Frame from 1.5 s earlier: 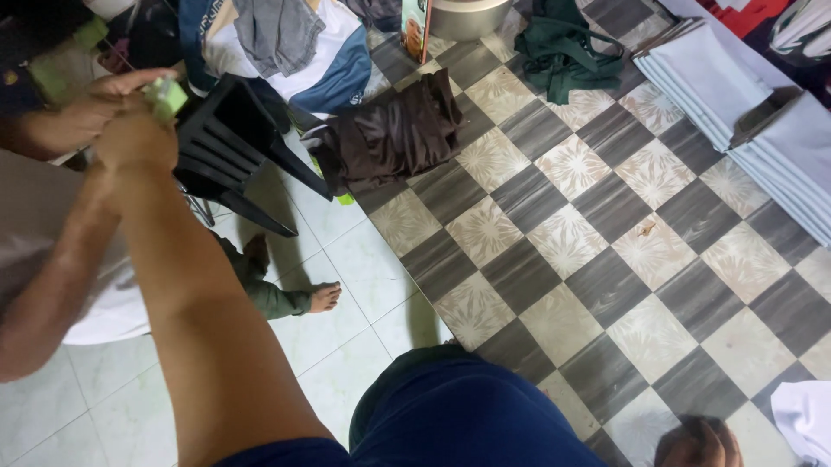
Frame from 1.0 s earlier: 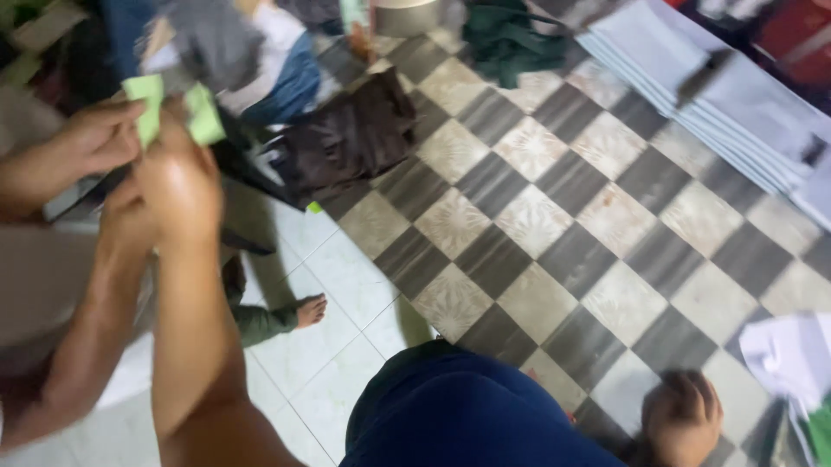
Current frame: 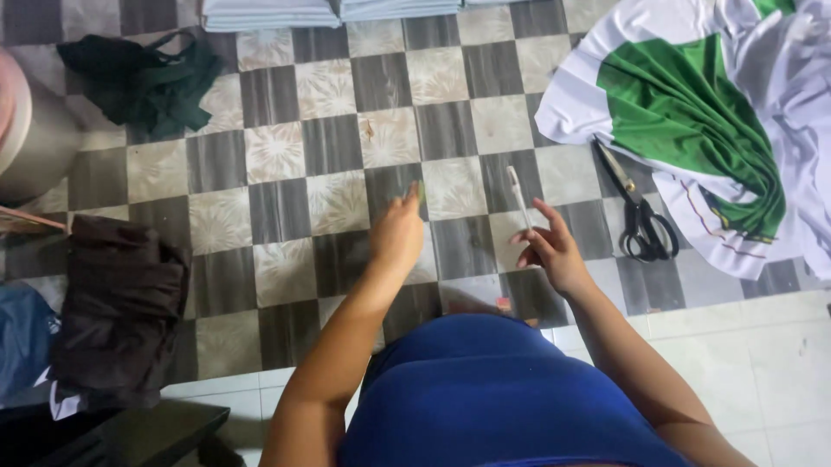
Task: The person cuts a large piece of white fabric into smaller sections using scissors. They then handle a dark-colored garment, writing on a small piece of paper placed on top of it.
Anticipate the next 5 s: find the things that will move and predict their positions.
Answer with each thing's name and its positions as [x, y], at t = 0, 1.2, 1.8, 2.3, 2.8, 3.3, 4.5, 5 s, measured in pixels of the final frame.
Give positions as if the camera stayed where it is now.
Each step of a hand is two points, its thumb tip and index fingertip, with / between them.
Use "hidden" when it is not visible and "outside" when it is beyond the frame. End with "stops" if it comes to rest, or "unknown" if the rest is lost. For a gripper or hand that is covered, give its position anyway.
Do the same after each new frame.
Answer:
small light green paper slip: [421, 195] [446, 215] [477, 251] [472, 262] [474, 267] [476, 267] [497, 232] [497, 232]
ballpoint pen: [519, 198] hidden [539, 245] [534, 245] [543, 250] [508, 238] [505, 233] [515, 252]
dark gray-brown pants with pale lining: [119, 311] [119, 311] [119, 311] [119, 311] [119, 311] [119, 311] [129, 299] [311, 251]
left hand: [413, 214]/[415, 187] [438, 261]/[435, 253] [467, 287]/[472, 269] [464, 285]/[470, 265] [466, 289]/[473, 270] [466, 293]/[473, 274] [199, 298]/[119, 290] [335, 239]/[333, 248]
right hand: [530, 232]/[535, 203] [607, 223]/[581, 176] [529, 245]/[530, 218] [529, 249]/[525, 223] [532, 246]/[528, 224] [470, 225]/[479, 236] [467, 225]/[476, 238] [466, 234]/[466, 240]

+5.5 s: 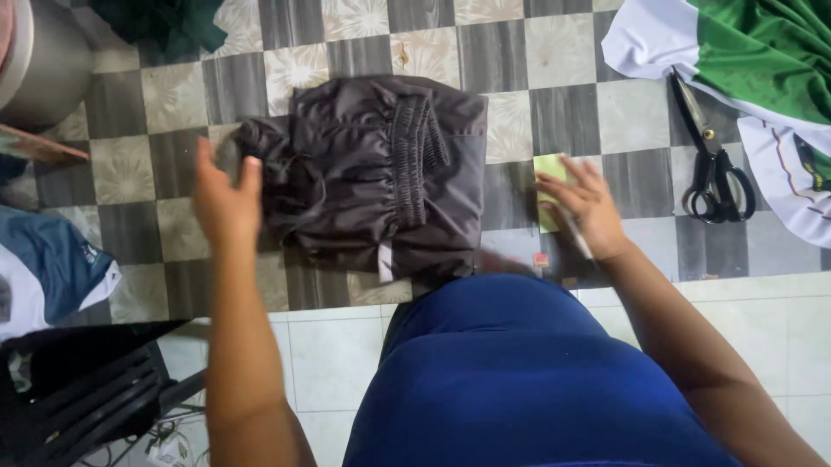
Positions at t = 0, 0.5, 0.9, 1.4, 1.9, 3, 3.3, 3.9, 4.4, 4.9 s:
ballpoint pen: [573, 228] [508, 218] [498, 183] [478, 191] [528, 149] [495, 160] [524, 162] [520, 134] [495, 145] [494, 146]
dark gray-brown pants with pale lining: [370, 175] [374, 172] [399, 173] [391, 177] [395, 175] [394, 171] stops
left hand: [254, 166]/[204, 147] [402, 185]/[398, 173] [414, 257]/[444, 226] [363, 244]/[363, 232] [359, 152]/[339, 160] [447, 165]/[450, 161] [431, 188]/[439, 180] [440, 198]/[438, 201] [446, 183]/[459, 174] [440, 197]/[457, 183]
right hand: [541, 202]/[537, 186] [476, 206]/[487, 185] [472, 157]/[492, 146] [451, 195]/[467, 178] [491, 141]/[506, 142] [468, 137]/[472, 144] [485, 135]/[472, 145] [480, 117]/[483, 120] [452, 136]/[458, 136] [460, 142]/[469, 148]

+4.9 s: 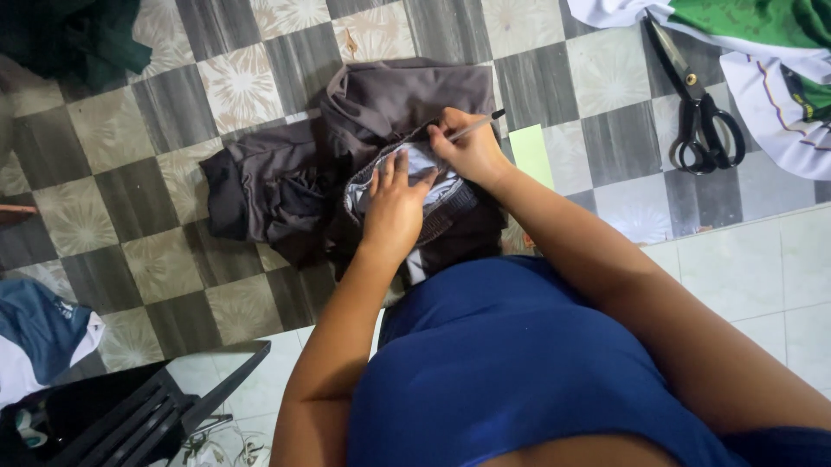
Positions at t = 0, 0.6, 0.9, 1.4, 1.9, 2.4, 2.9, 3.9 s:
ballpoint pen: [467, 128] [466, 127] [469, 119] [452, 134] [453, 134] [465, 103] [468, 133] [459, 135]

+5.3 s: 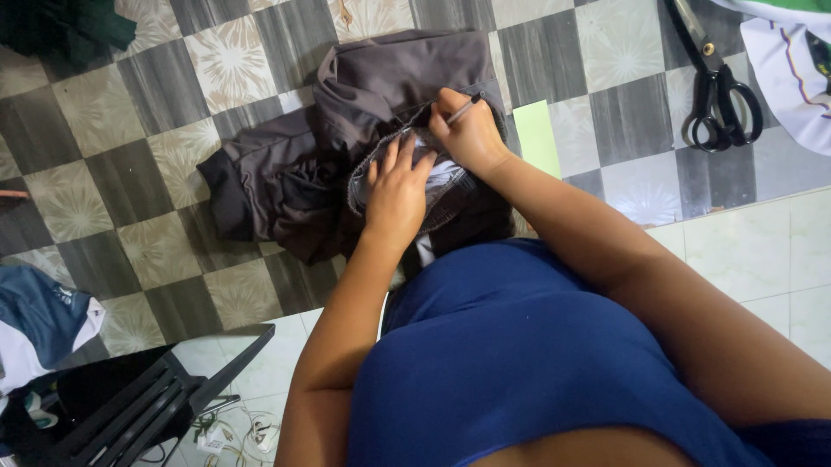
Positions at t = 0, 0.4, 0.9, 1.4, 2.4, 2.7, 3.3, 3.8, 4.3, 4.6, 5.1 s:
small light green paper slip: [536, 139] [536, 139] [536, 139] [536, 139] [553, 157] [553, 156] [554, 153] stops
ballpoint pen: [457, 114] [456, 113] [532, 79] [606, 123] [568, 109] [571, 106] [567, 106] [581, 101] [582, 99] [580, 99] [587, 96]
left hand: [421, 176]/[433, 158] [421, 177]/[433, 158] [404, 173]/[419, 150] [519, 180]/[532, 164] [519, 164]/[528, 146] stops
right hand: [434, 112]/[441, 116] [437, 111]/[442, 111] [477, 67]/[487, 86] [554, 98]/[562, 112] [530, 87]/[540, 103] [536, 82]/[553, 107] [536, 82]/[557, 103] [544, 81]/[564, 104] [548, 76]/[569, 101] stops

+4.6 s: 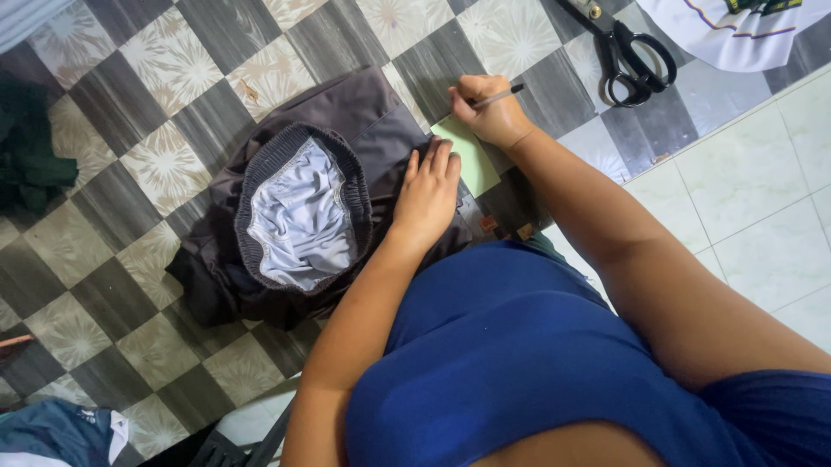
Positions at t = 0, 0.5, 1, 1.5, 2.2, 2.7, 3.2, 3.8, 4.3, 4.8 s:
ballpoint pen: [488, 100] [492, 95] [483, 104] [475, 114] [476, 112] [493, 95] [495, 104] [504, 99] stops
right hand: [451, 89]/[479, 104] [453, 87]/[479, 104] [438, 101]/[463, 118] [433, 110]/[461, 122] [439, 106]/[462, 119] [448, 93]/[479, 106] [450, 105]/[465, 114] [462, 97]/[474, 108] stops

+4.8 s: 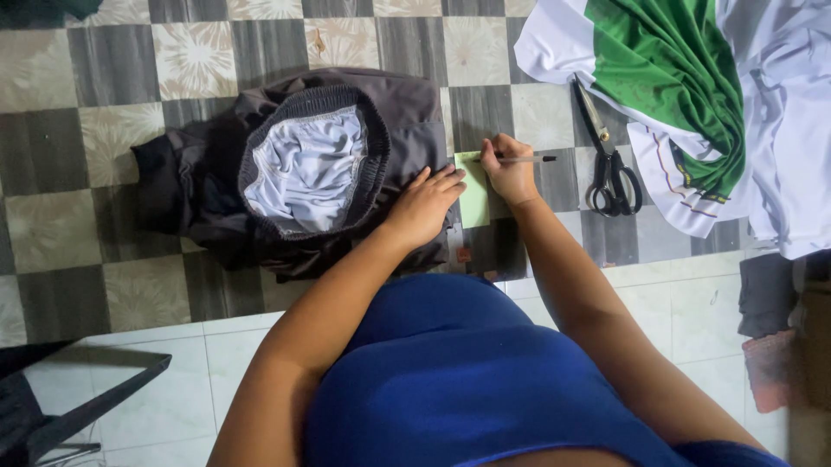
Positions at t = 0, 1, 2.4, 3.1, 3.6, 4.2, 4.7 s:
ballpoint pen: [514, 160] [514, 160] [518, 157] [548, 144] stops
left hand: [448, 203]/[466, 186] [451, 202]/[466, 186] [447, 201]/[465, 184] [451, 202]/[470, 187] [452, 201]/[467, 192] [451, 201]/[465, 191] [393, 138]/[393, 130]
right hand: [486, 142]/[491, 158] [488, 142]/[492, 156] [491, 137]/[494, 153] [528, 113]/[515, 131] [524, 112]/[512, 130] stops

